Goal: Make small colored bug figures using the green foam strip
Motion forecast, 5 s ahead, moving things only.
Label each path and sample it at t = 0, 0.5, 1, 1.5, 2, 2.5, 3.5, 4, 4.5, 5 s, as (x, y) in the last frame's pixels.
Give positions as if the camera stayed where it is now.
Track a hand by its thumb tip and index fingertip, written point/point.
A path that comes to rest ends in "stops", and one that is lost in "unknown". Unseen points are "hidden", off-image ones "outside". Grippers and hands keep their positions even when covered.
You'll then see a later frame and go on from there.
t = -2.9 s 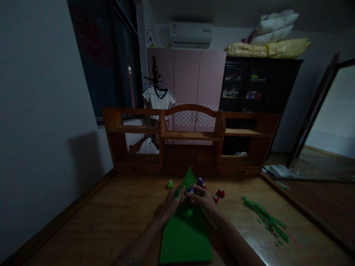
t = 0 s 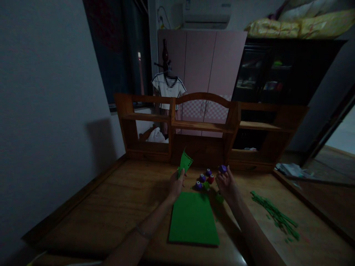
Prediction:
purple craft punch: (222, 170) (243, 173) (233, 193) (234, 193) (229, 188) stops
left hand: (183, 169)/(185, 175) (182, 169)/(184, 175) (182, 169)/(184, 174) (182, 168)/(184, 175) (182, 168)/(184, 174) (184, 170)/(186, 176) (191, 175)/(191, 179) unknown
right hand: (226, 167)/(222, 169) (248, 177)/(247, 174) (235, 194)/(236, 192) (241, 196)/(238, 192) (233, 191)/(233, 189) (234, 167)/(232, 173) (212, 177)/(211, 175) (215, 170)/(214, 169) (222, 175)/(218, 171) (212, 183)/(210, 178)

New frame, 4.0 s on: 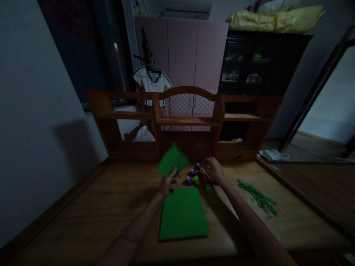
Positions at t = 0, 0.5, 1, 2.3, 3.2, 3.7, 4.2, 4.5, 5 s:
small green sheet with punched edge: (176, 163) (175, 162) (174, 162) (182, 163) (176, 161) (178, 162) (181, 163) (182, 163) (184, 165)
red craft punch: (201, 174) (201, 174) (201, 175) (193, 171) (194, 169) (189, 175) (190, 174) (189, 174) (188, 176)
right hand: (204, 165)/(203, 164) (210, 169)/(207, 165) (202, 178)/(200, 173) (193, 175)/(192, 168) (195, 173)/(196, 168) (191, 175)/(191, 174) (192, 177)/(191, 171) stops

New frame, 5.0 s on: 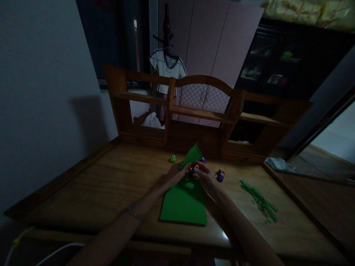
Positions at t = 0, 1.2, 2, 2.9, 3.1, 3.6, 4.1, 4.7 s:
small green sheet with punched edge: (191, 156) (194, 161) (194, 163) (193, 162) (194, 162) (193, 163) (194, 163) (196, 161)
right hand: (196, 170)/(196, 164) (195, 170)/(194, 169) (194, 170)/(193, 172) (194, 170)/(194, 173) (194, 170)/(194, 173) (194, 169)/(194, 172) (195, 168)/(196, 176) (196, 168)/(196, 173)

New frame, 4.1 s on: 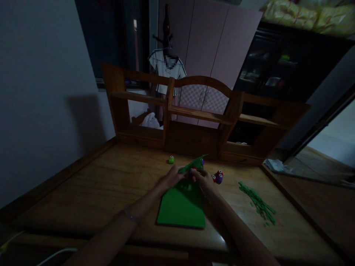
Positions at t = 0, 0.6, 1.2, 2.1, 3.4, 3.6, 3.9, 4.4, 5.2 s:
small green sheet with punched edge: (192, 165) (194, 163) (193, 159) (193, 160) (191, 157) (191, 157) (187, 156) (186, 156) (185, 155)
left hand: (190, 169)/(189, 176) (190, 171)/(191, 176) (188, 166)/(189, 168) (189, 166)/(192, 167) (188, 166)/(190, 168) (190, 167)/(191, 166) (190, 166)/(189, 162) unknown
right hand: (194, 170)/(194, 178) (195, 169)/(194, 175) (192, 171)/(193, 177) (193, 169)/(191, 171) (194, 169)/(195, 166) stops

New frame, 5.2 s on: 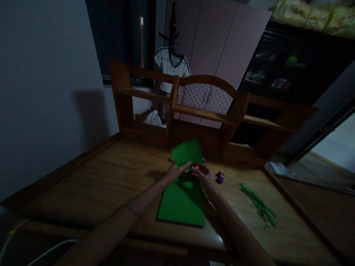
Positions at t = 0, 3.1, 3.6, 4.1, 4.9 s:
small green sheet with punched edge: (187, 154) (186, 161) (186, 161) (185, 161) (186, 164)
left hand: (192, 163)/(191, 158) (184, 158)/(181, 158) unknown

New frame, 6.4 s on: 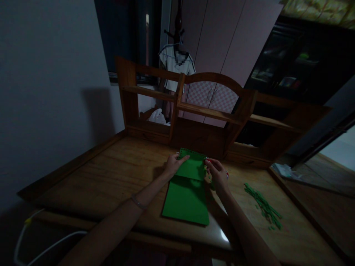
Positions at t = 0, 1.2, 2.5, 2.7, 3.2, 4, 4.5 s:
small green sheet with punched edge: (191, 165) (188, 175) (190, 181) stops
red craft punch: (208, 163) (214, 160) (201, 166) stops
left hand: (188, 157)/(186, 159) (192, 161)/(188, 160) (196, 167)/(199, 165) (196, 167)/(199, 165) (196, 168)/(200, 165) (196, 165)/(198, 164) (195, 164)/(197, 162)
right hand: (208, 162)/(208, 160) (217, 159)/(213, 159) (204, 165)/(201, 166) (205, 165)/(201, 166) (204, 166)/(201, 167) (202, 167)/(200, 166) (200, 170)/(198, 168)

